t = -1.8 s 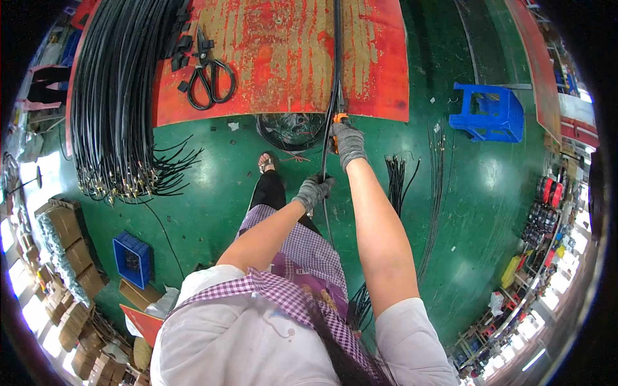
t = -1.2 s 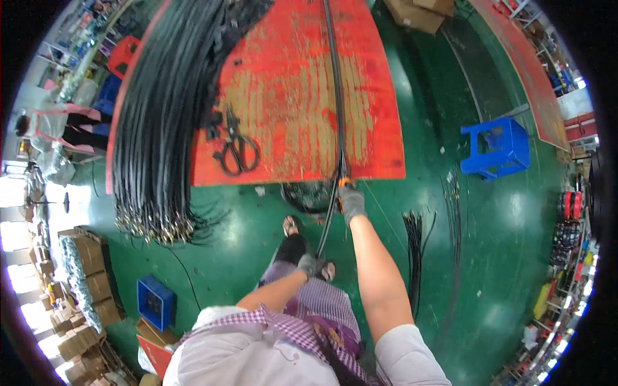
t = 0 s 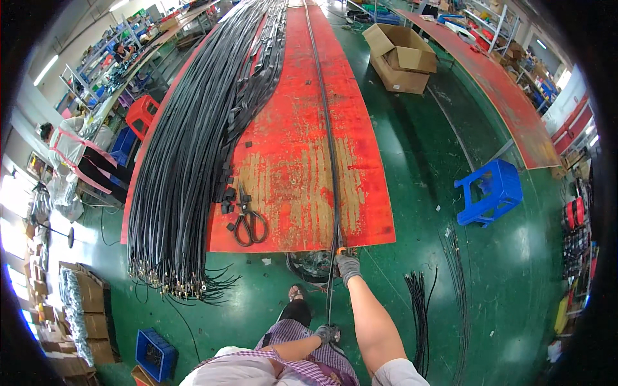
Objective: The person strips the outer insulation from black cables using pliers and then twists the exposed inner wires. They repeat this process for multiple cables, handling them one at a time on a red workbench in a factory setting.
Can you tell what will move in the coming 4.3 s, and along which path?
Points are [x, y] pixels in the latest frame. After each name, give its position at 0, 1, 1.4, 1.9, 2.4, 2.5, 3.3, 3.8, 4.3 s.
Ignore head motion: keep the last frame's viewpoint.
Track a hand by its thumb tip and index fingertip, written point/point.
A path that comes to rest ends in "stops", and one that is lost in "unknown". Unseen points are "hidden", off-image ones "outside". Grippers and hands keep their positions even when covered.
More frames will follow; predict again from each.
black sleeved cable: [328, 130] [325, 163] [329, 171] [335, 171] [329, 167] [334, 170] [336, 170] [337, 170] [337, 175]
thin metal pull wire: hidden hidden hidden [344, 331] [340, 332] hidden hidden hidden [307, 325]
left hand: [335, 330]/[338, 327] [328, 321]/[325, 321] [336, 318]/[334, 319] [327, 324]/[326, 323] [333, 305]/[330, 303] [334, 313]/[331, 313] [332, 303]/[330, 302] [329, 309]/[327, 307] [328, 280]/[326, 277]

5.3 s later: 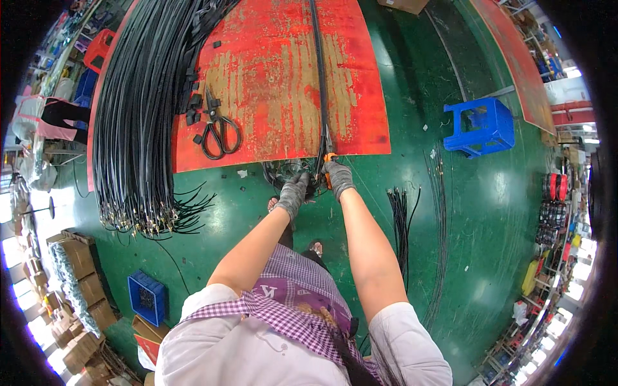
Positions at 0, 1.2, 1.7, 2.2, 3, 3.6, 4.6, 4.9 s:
orange-handled pliers: [329, 156] [334, 150] [332, 147] [341, 147] [335, 131] [333, 138] [332, 145] [326, 142]
black sleeved cable: [323, 75] [321, 60] [323, 54] [329, 61] [322, 54] [325, 52] [321, 19] outside
left hand: [310, 180]/[311, 175] [328, 142]/[327, 144] [329, 130]/[327, 142] [333, 138]/[335, 147] [327, 141]/[330, 146] [325, 141]/[322, 147] [323, 132]/[313, 133] [322, 126]/[321, 129]
right hand: [324, 164]/[325, 170] [329, 155]/[329, 162] [329, 153]/[330, 159] [338, 155]/[344, 157] [328, 140]/[329, 149] [327, 148]/[326, 156] [323, 151]/[319, 155] [323, 149]/[321, 154]

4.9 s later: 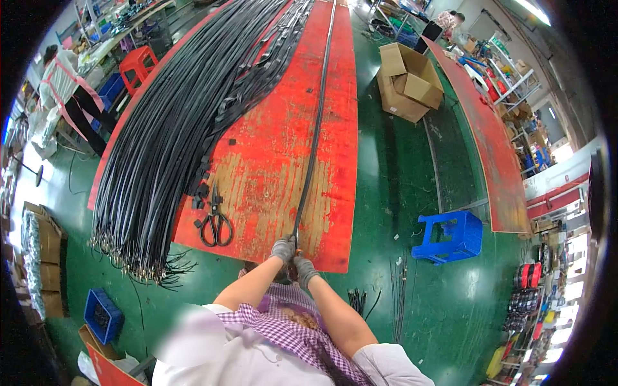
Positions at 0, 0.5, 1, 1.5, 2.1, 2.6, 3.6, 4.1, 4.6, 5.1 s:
orange-handled pliers: [296, 254] [293, 255] [288, 263] [270, 204] [263, 201] stops
large black scissors: [215, 219] [215, 219] [215, 219] [215, 219] [215, 219] [220, 217] [280, 283] [277, 280] stops
black sleeved cable: [319, 121] [316, 119] [320, 117] [311, 114] [303, 133] [300, 143] [297, 190] [292, 183] [288, 202] [291, 191]
left hand: [296, 239]/[295, 241] [293, 238]/[293, 236] [290, 234]/[292, 234] [289, 263]/[292, 266] [285, 295]/[287, 288] [276, 308]/[279, 299] [263, 331]/[263, 326] [264, 320]/[265, 315] [266, 317]/[271, 316] [266, 313]/[270, 311]
right hand: [293, 258]/[290, 261] [290, 263]/[288, 263] [287, 272]/[284, 268] [266, 214]/[276, 216] [217, 235]/[221, 218] [221, 234]/[231, 217] [275, 279]/[275, 286] [274, 280]/[270, 278] [277, 276]/[271, 280] [276, 273]/[272, 277]

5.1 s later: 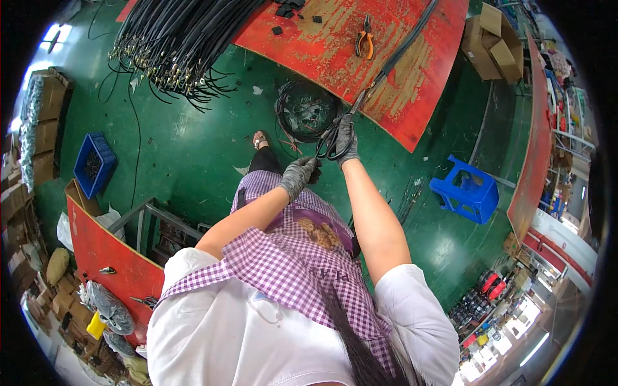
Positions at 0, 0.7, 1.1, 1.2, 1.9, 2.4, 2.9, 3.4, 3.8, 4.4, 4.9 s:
large black scissors: [343, 123] [344, 122] [346, 121] [347, 121] [348, 124] [347, 122] [353, 125] [350, 178] [346, 173] [340, 94] [331, 44]
left hand: [315, 161]/[318, 160] [320, 154]/[324, 155] [320, 158]/[321, 155] [321, 159]/[322, 155] [321, 159]/[323, 160] [322, 159]/[325, 160] [322, 156]/[324, 157] [318, 154]/[320, 156] [318, 153]/[319, 152] [309, 168]/[308, 165] [330, 69]/[332, 70]
right hand: [348, 117]/[335, 121] [350, 112]/[339, 118] [350, 112]/[339, 119] [350, 112]/[339, 119] [350, 113]/[341, 122] [350, 112]/[340, 122] [350, 115]/[345, 124] [347, 180]/[346, 180] [341, 166]/[337, 170] [329, 102]/[340, 95] [320, 94]/[324, 83]

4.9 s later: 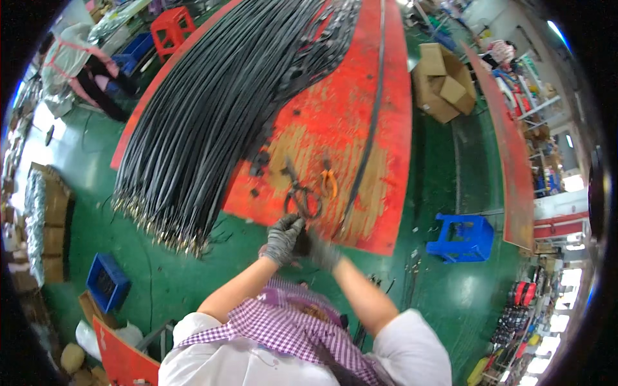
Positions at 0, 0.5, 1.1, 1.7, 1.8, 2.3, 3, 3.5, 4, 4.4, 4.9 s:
black sleeved cable: [376, 111] [372, 88] [381, 21] [270, 27] [244, 57] [242, 40] [204, 87] hidden hidden hidden hidden
thin metal pull wire: hidden hidden [357, 265] [337, 260] [329, 258] [327, 256] [316, 250] [308, 249] [308, 248] [311, 247] hidden
left hand: [299, 224]/[301, 223] [344, 189]/[342, 182] [351, 57]/[354, 64] [173, 137]/[176, 147] [177, 154]/[178, 162] [148, 145]/[157, 155] [176, 208]/[178, 207] [173, 262]/[175, 262] [164, 279]/[162, 281] [181, 253]/[176, 254] [269, 194]/[271, 195]
right hand: [298, 241]/[298, 229] [337, 303]/[334, 303] [352, 282]/[346, 286] [334, 272]/[332, 274] [330, 271]/[327, 275] [323, 268]/[321, 271] [313, 261]/[313, 264] [309, 262]/[307, 267] [308, 258]/[307, 264] [310, 257]/[306, 258] [278, 236]/[281, 229]

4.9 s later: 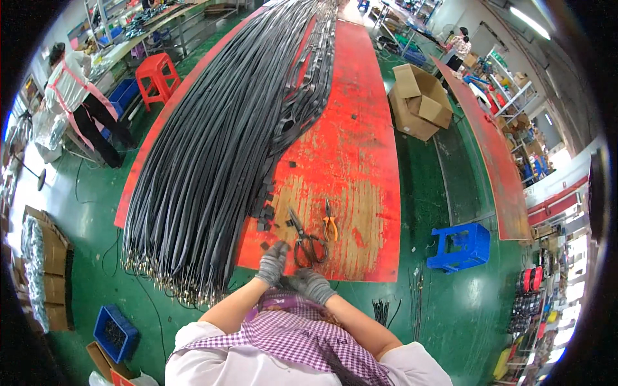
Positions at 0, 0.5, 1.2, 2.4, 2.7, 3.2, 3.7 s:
flat black sleeve strip: hidden hidden hidden [307, 34] [294, 65] [292, 65] [350, 52]
left hand: [284, 246]/[285, 247] [268, 232]/[267, 225] [269, 239]/[265, 230] [272, 238]/[270, 232] [271, 235]/[270, 230] stops
right hand: [295, 282]/[297, 275] [320, 268]/[329, 259] [311, 186]/[311, 188] [301, 51]/[302, 53] [283, 83]/[276, 88] [276, 95]/[275, 100] [362, 74]/[358, 76]

